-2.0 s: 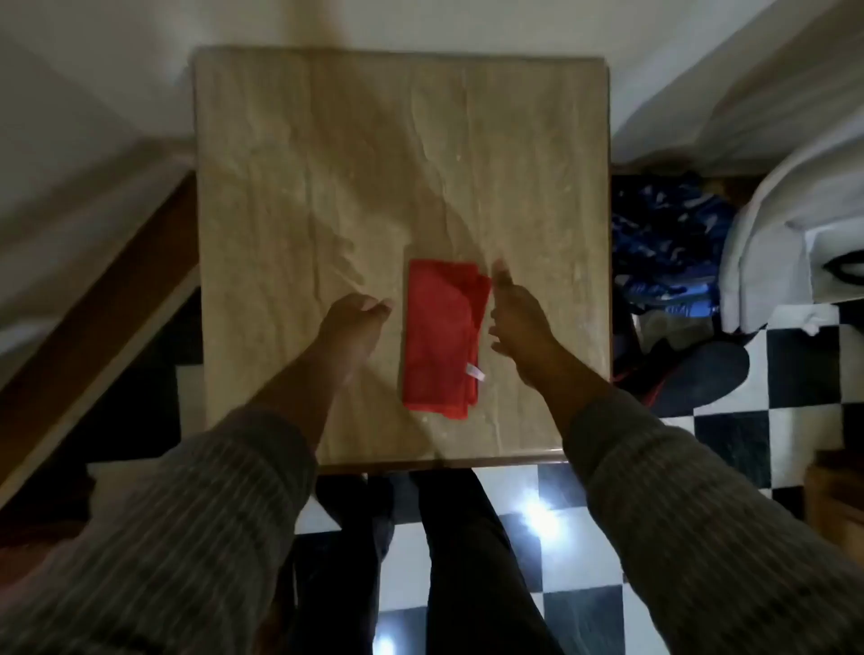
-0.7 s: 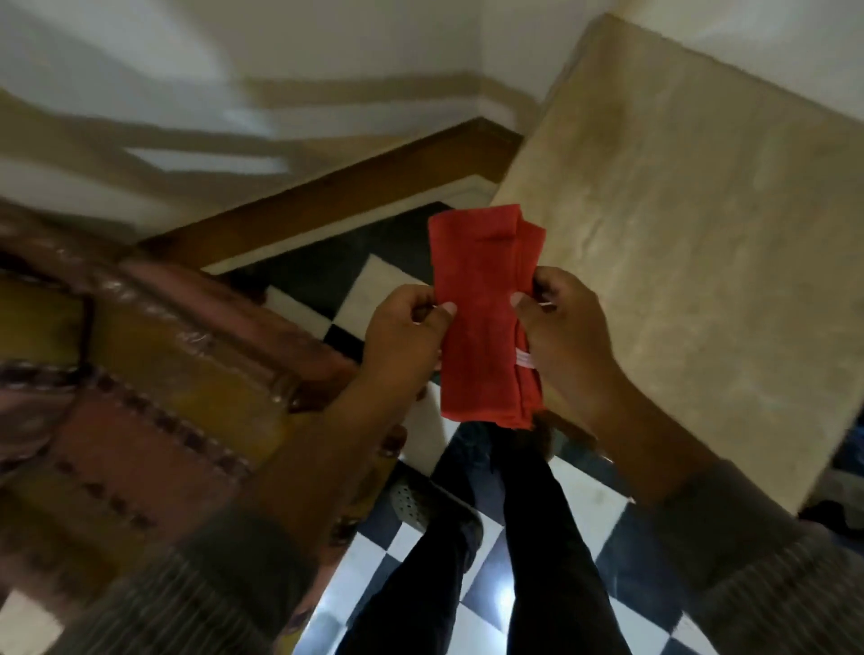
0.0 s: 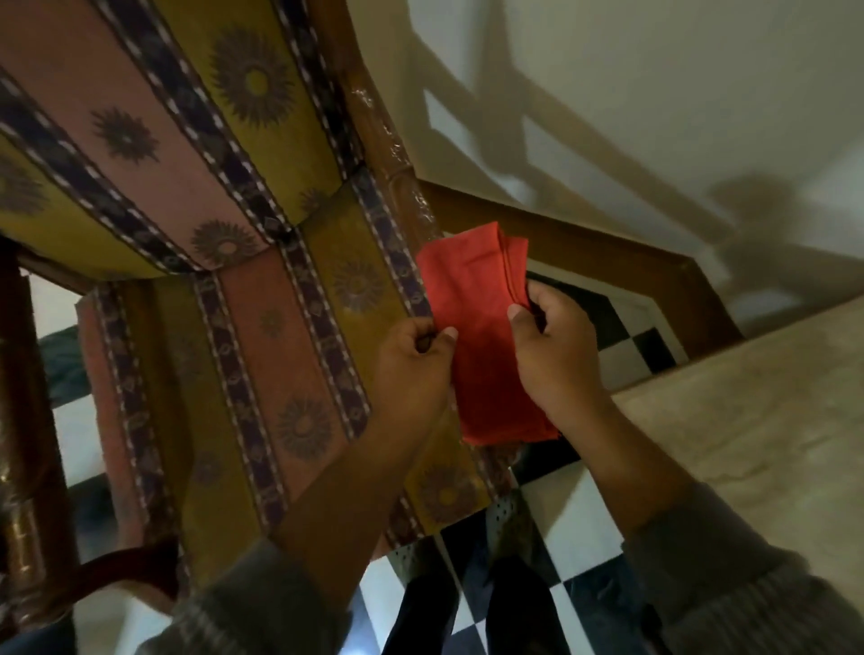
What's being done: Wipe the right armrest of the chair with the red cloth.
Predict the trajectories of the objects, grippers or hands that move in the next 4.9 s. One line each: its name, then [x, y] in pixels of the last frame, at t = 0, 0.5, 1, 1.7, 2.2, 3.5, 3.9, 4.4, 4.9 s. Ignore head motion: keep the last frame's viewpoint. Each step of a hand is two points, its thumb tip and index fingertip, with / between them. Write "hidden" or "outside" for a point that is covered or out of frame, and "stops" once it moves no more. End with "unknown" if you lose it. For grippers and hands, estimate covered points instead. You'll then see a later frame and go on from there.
red cloth: [486, 335] [461, 324] [452, 315] [450, 312] [434, 290] [402, 216] [384, 181] [371, 146] [369, 140]
left hand: [449, 325]/[450, 326] [433, 321]/[432, 322] [416, 344]/[383, 309] [419, 341]/[381, 307] [419, 344]/[381, 310] [400, 275]/[368, 235] [390, 252]/[348, 214] [402, 272]/[367, 232] [404, 272]/[363, 236]
right hand: [517, 297]/[511, 277] [488, 292]/[485, 274] [427, 329]/[434, 272] [429, 323]/[442, 265] [411, 286]/[423, 231] [380, 205]/[391, 152] [355, 163]/[365, 108] [346, 130]/[345, 77] [339, 127]/[338, 74]

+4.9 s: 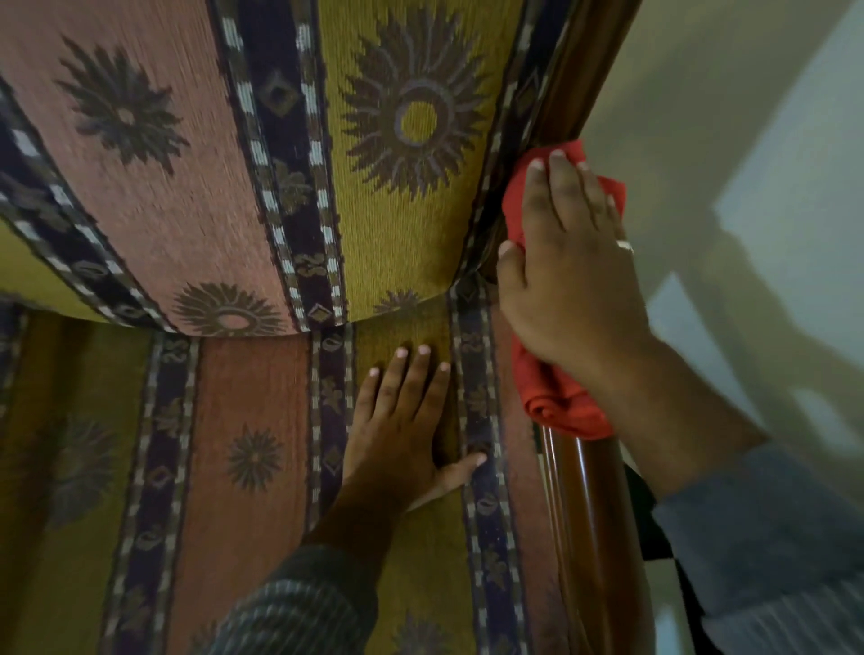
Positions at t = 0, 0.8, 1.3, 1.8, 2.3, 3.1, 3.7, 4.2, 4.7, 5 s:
red cloth: [563, 290] [561, 280] [560, 270] [567, 276] [563, 260] [563, 256] [567, 285] [571, 340] [584, 404] [590, 447]
right hand: [508, 235]/[544, 155] [527, 217]/[580, 160] [527, 206]/[578, 152] [542, 204]/[598, 161] [513, 213]/[529, 143] [504, 214]/[544, 133] [518, 233]/[562, 156] [525, 293]/[567, 211] [526, 366]/[569, 278] [519, 393]/[568, 302]

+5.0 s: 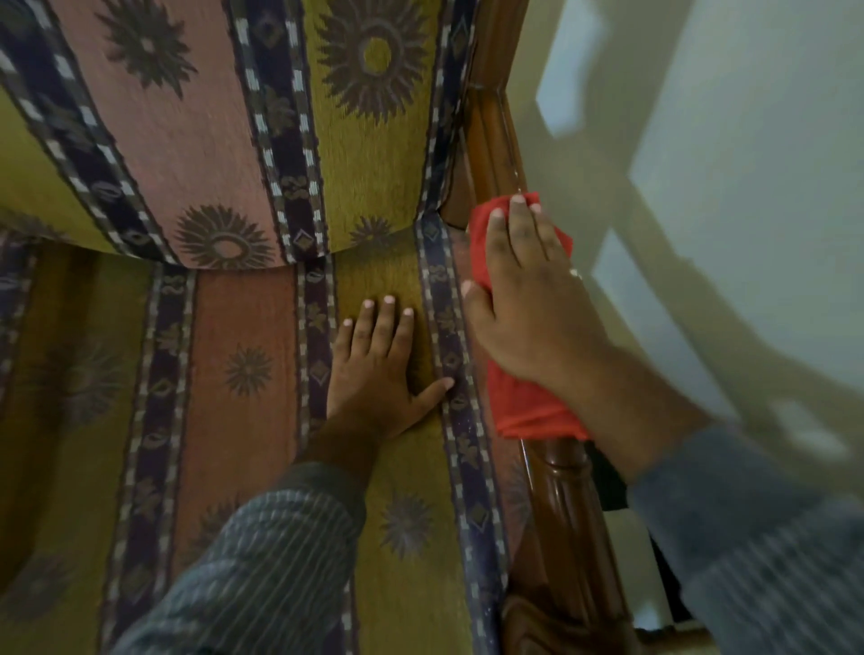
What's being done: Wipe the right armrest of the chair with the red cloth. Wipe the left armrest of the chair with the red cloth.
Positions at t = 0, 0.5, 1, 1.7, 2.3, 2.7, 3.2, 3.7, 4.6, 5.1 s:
red cloth: [527, 319] [523, 296] [528, 333] [540, 354] [544, 406] [580, 537] [592, 610] [595, 613] hidden outside
left hand: [449, 376]/[403, 306] [452, 384]/[403, 309] [452, 383]/[402, 310] [453, 386]/[406, 313] [460, 405]/[406, 332] [464, 461]/[415, 374] [458, 490]/[413, 401] [558, 562]/[556, 595] unknown
right hand: [468, 276]/[502, 205] [486, 242]/[515, 182] [486, 286]/[515, 218] [485, 312]/[496, 243] [505, 349]/[544, 279] [529, 504]/[546, 412] [538, 598]/[576, 494] [625, 548]/[614, 552] unknown

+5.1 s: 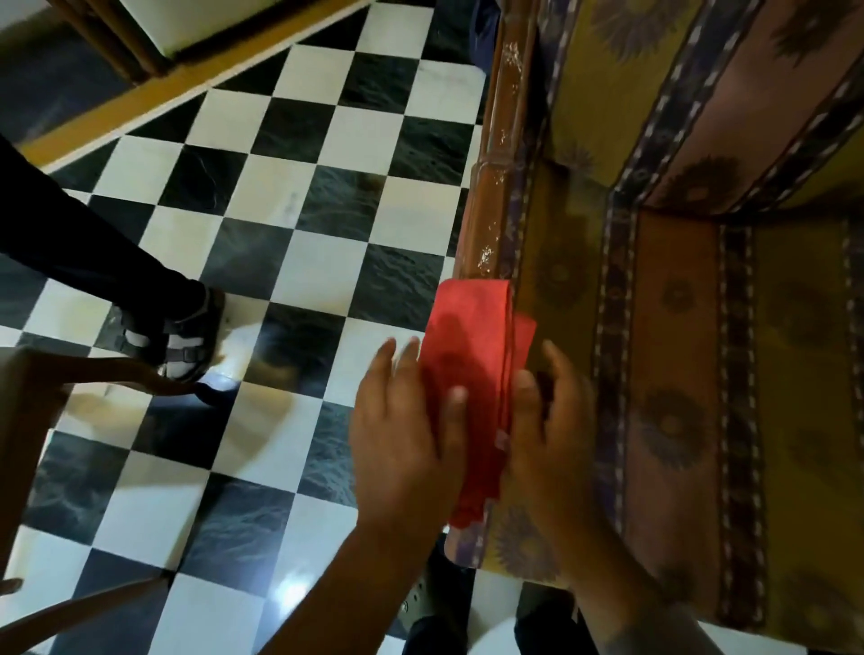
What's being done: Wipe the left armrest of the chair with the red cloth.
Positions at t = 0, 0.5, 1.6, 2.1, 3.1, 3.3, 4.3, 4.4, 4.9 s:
red cloth: [473, 394] [476, 373] [485, 322] [493, 271] [498, 220] [510, 146] [514, 112] [519, 103] [518, 96]
left hand: [459, 385]/[414, 339] [506, 339]/[463, 276] [522, 284]/[509, 219] [522, 229]/[495, 168] [539, 173]/[530, 114] [551, 97]/[538, 39] [559, 89]/[534, 20] [566, 84]/[533, 10] [565, 81]/[540, 7]
right hand: [520, 375]/[541, 341] [499, 385]/[507, 356] [494, 388]/[512, 348] [521, 374]/[543, 315] [516, 314]/[542, 259] stops

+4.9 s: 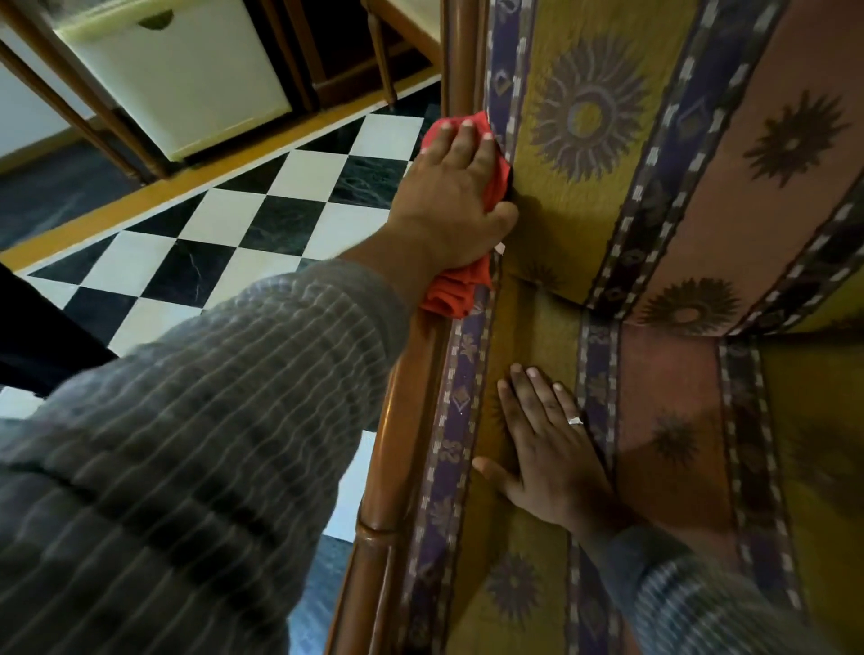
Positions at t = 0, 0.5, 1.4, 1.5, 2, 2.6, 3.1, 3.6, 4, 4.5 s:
red cloth: [462, 216] [444, 290] [427, 398] [424, 398] [398, 510] [380, 603] [428, 386] [450, 286] [457, 229] [427, 363]
left hand: [510, 203]/[480, 128] [487, 271]/[469, 199] [469, 378]/[437, 292] [469, 376]/[435, 294] [446, 472]/[426, 382] [451, 562]/[417, 456] [485, 350]/[459, 272] [494, 240]/[468, 179] [512, 199]/[477, 124] [480, 345]/[452, 265]
right hand: [475, 456]/[507, 382] [478, 458]/[509, 384] [462, 503]/[518, 437] [461, 504]/[517, 437] [464, 506]/[515, 453] [468, 517]/[513, 466] [458, 500]/[509, 448] [457, 416]/[498, 367] [455, 413]/[497, 361] [486, 377]/[495, 373]

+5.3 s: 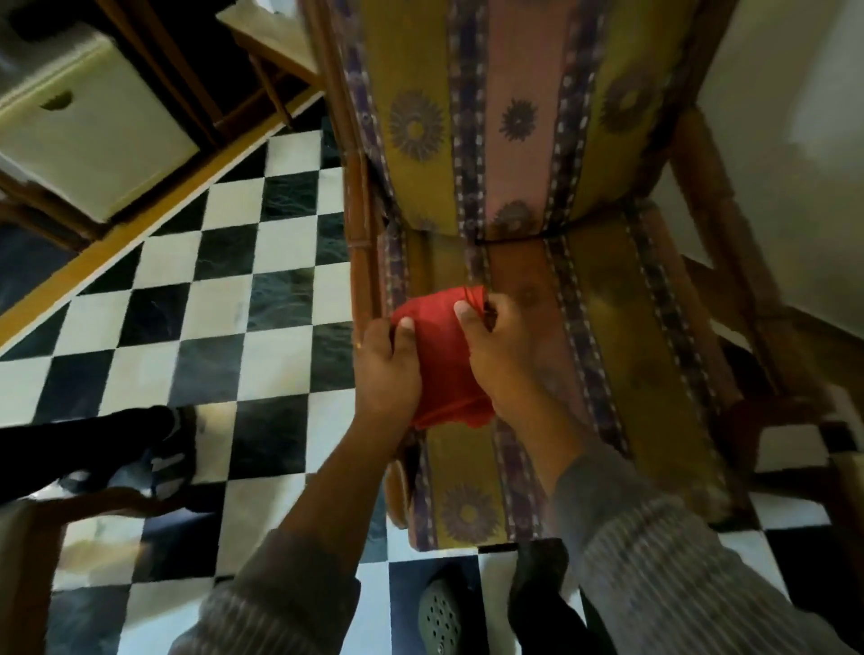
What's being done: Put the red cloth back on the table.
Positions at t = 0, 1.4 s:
red cloth: [443, 357] outside
left hand: [401, 314]/[405, 312] outside
right hand: [462, 299]/[470, 294] outside

